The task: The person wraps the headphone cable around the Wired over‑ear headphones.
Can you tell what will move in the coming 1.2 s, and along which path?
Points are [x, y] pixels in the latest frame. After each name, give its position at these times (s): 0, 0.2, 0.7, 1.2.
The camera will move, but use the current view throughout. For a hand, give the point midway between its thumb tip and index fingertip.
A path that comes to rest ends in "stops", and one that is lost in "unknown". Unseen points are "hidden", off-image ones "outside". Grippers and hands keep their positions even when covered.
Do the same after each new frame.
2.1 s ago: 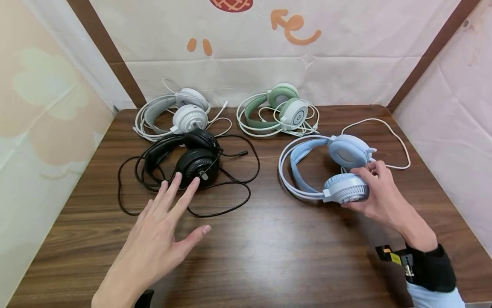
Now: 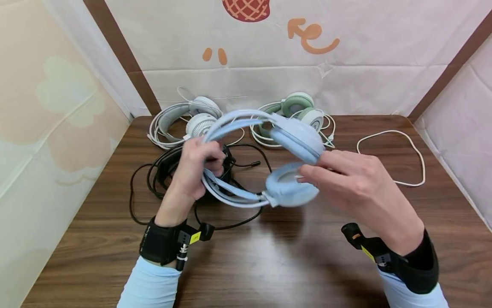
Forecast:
light blue wired headphones: [265, 158] [275, 193] [279, 213] [277, 180]
left hand: [205, 157] [224, 171] [225, 185] [203, 161]
right hand: [299, 174] [302, 183] [307, 183] [318, 144]

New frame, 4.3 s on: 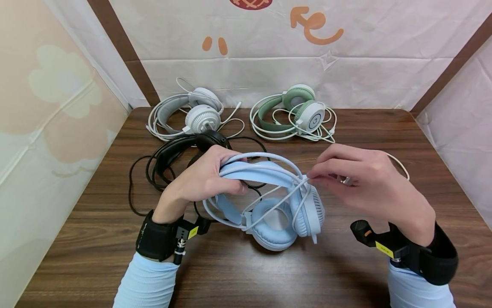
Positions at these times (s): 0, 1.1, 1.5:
left hand: [230, 184] [216, 186] [207, 178]
right hand: [302, 182] [348, 142] [356, 124]

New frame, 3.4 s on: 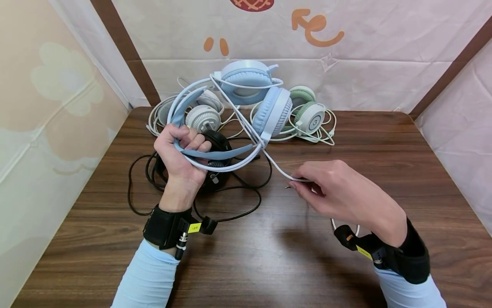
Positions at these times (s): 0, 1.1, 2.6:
light blue wired headphones: [233, 117] [268, 161] [267, 193]
left hand: [173, 138] [213, 153] [215, 177]
right hand: [286, 188] [288, 194] [327, 146]

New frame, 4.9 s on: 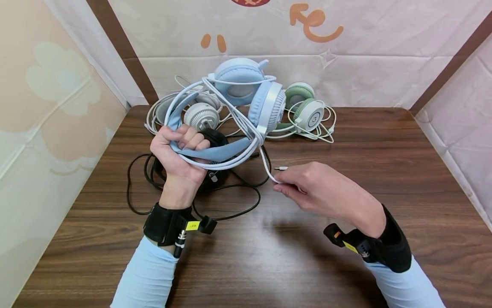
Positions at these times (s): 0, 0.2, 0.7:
light blue wired headphones: hidden [233, 118] [253, 141]

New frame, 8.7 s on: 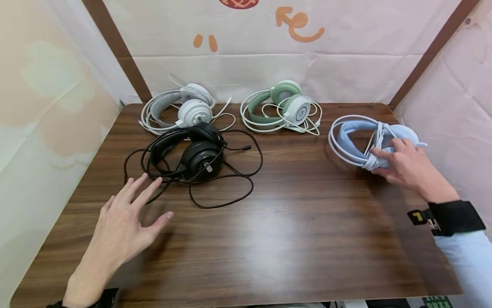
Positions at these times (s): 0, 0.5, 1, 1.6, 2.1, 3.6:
light blue wired headphones: [374, 144] [364, 121] stops
black wired headphones: [187, 152] [187, 152] [191, 151] [257, 162] [266, 163] hidden
left hand: [159, 196] [156, 194] [182, 160] [247, 179] [240, 172] unknown
right hand: [361, 164] [349, 132] [353, 137] [286, 178] [275, 166] unknown

